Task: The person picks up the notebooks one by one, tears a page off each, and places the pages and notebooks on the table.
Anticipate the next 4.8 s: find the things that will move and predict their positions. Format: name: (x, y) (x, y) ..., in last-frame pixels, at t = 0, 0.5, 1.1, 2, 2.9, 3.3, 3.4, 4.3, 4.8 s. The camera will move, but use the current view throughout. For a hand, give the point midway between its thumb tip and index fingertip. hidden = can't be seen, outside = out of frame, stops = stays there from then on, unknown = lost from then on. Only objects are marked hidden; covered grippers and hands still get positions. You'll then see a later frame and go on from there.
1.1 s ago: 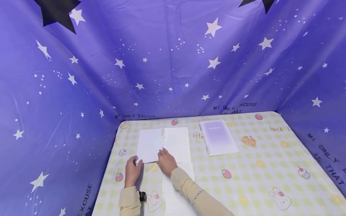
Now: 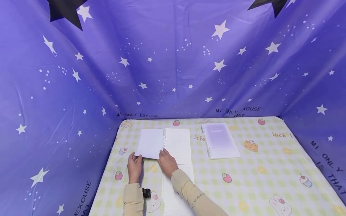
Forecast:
blue spiral notebook with white lettering: (164, 145) (165, 145) (165, 144) (169, 144) (176, 142) (173, 140) (173, 140) (176, 142) (177, 143)
left hand: (141, 154) (141, 152) (144, 147) (152, 145) (166, 151) (170, 153) (170, 153) (174, 154) (175, 155)
right hand: (163, 158) (161, 157) (159, 154) (161, 150) (166, 139) (174, 139) (176, 139) (187, 145) (192, 150)

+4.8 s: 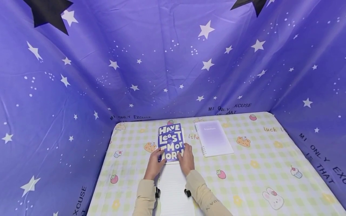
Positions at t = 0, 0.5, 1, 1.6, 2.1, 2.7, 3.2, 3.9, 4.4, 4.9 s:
left hand: (169, 155) (170, 156) (171, 158) (172, 158) (182, 156) (196, 156) (211, 156) (217, 156) (217, 156) unknown
right hand: (186, 149) (187, 152) (187, 154) (187, 152) (194, 147) (220, 143) (235, 147) stops

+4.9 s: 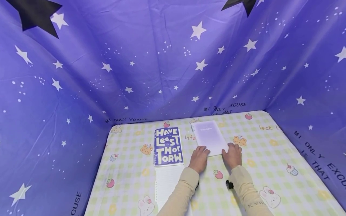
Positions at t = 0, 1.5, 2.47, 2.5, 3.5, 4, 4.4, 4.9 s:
lavender spiral notebook: (209, 137) (209, 136) (204, 133) (204, 133) (200, 136) (198, 136) (197, 137) (196, 138)
right hand: (232, 147) (230, 140) (216, 134) (215, 134) (200, 138) (196, 139) (192, 144) (191, 149)

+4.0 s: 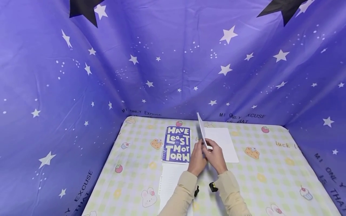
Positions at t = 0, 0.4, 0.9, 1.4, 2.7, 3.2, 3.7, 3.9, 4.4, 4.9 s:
lavender spiral notebook: (211, 140) (210, 141) (208, 142) (206, 143) stops
left hand: (208, 148) (204, 148) (198, 149) (194, 151) (186, 156) (188, 153) (199, 151) (204, 151) (211, 155) (211, 156)
right hand: (208, 143) (203, 147) (201, 152) (201, 154) (202, 153) (208, 148) (211, 141) (211, 140) (210, 137) (211, 134)

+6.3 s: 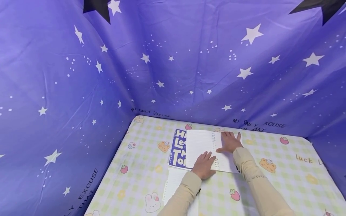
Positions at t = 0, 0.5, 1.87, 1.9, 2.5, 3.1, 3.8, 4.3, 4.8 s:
white notebook page: (228, 154) (229, 153) (229, 146) (229, 146) (227, 150) (225, 154) (226, 158) (226, 164) (229, 175)
right hand: (224, 142) (232, 139) (227, 152) (227, 152) (226, 156) (224, 161) (226, 162) (232, 172) (236, 186)

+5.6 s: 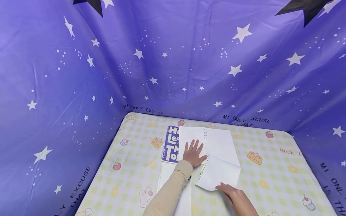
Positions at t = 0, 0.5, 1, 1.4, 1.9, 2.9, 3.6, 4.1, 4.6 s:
white notebook page: (220, 173) (220, 177) (222, 180) (223, 181) (222, 182) (225, 184) (223, 187) (223, 188) (221, 191)
right hand: (225, 191) (222, 198) (223, 198) (224, 198) (226, 191) (243, 179) (248, 171) (246, 175) (243, 177)

